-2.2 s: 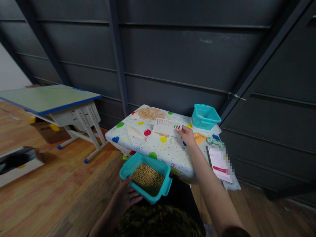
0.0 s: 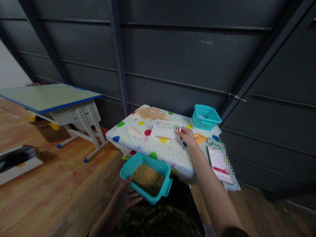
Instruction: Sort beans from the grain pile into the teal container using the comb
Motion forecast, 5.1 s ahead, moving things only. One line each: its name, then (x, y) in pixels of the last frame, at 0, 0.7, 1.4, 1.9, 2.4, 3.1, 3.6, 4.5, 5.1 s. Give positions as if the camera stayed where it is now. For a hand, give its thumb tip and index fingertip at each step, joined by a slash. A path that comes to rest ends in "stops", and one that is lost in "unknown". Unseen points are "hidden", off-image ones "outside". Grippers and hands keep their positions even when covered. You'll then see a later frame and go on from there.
white slotted plastic comb: (165, 130) (167, 134) (180, 149) (175, 155) (173, 160) (178, 145) (171, 152) (170, 144) (168, 159)
left hand: (132, 176)/(130, 176) (136, 175)/(135, 176) (139, 176)/(136, 176) (138, 175)/(134, 175) (138, 175)/(135, 174) (137, 174)/(133, 174) (135, 173)/(132, 173) stops
right hand: (174, 130)/(177, 133) (176, 137)/(180, 143) (188, 158)/(186, 157) (182, 167)/(180, 166) (181, 173)/(177, 171) (185, 156)/(183, 154) (178, 162)/(176, 163) (177, 152)/(175, 152) (177, 172)/(174, 170)

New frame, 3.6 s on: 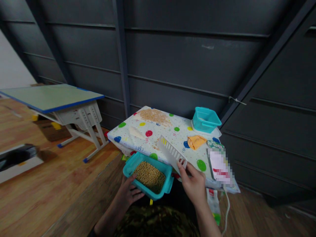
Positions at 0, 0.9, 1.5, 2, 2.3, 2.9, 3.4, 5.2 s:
white slotted plastic comb: (171, 153) (171, 145) (168, 160) (174, 141) (167, 140) (163, 151) (163, 155) (170, 122)
right hand: (179, 163)/(176, 164) (178, 153)/(175, 153) (178, 172)/(174, 171) (180, 148)/(178, 150) (175, 146)/(174, 150) (173, 159)/(170, 162) (171, 163)/(168, 168) (177, 125)/(176, 125)

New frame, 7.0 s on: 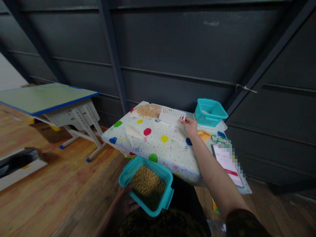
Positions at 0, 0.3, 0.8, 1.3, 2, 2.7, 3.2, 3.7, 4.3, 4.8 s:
white slotted plastic comb: (172, 117) (172, 117) (169, 118) (167, 118) (153, 125) (148, 125) (144, 122) (146, 124) (146, 121) (141, 124)
right hand: (178, 118)/(179, 119) (178, 119)/(178, 119) (176, 120)/(177, 122) (174, 121)/(174, 121) (162, 125)/(164, 130) (155, 131)/(152, 133) (154, 130)/(154, 133) (152, 135)/(152, 137) (150, 129)/(149, 133) (143, 136)/(142, 137)

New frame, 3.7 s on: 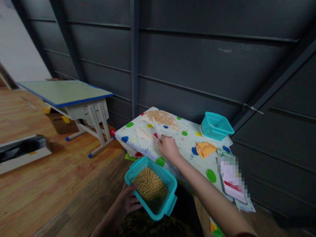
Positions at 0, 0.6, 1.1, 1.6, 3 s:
white slotted plastic comb: (157, 128) (157, 126) (152, 128) (150, 122) (145, 127)
right hand: (161, 140)/(160, 142) (160, 134)/(158, 137) (152, 140)/(151, 140) (150, 131)/(150, 132) (153, 131)/(154, 130)

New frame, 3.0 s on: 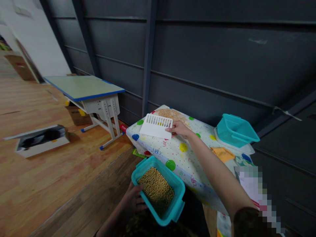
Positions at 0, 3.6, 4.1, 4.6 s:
white slotted plastic comb: (157, 126) (191, 129) (196, 124) (192, 123)
right hand: (164, 131)/(166, 130) (195, 135)/(194, 133) (201, 132)/(199, 134) (199, 132)/(197, 133)

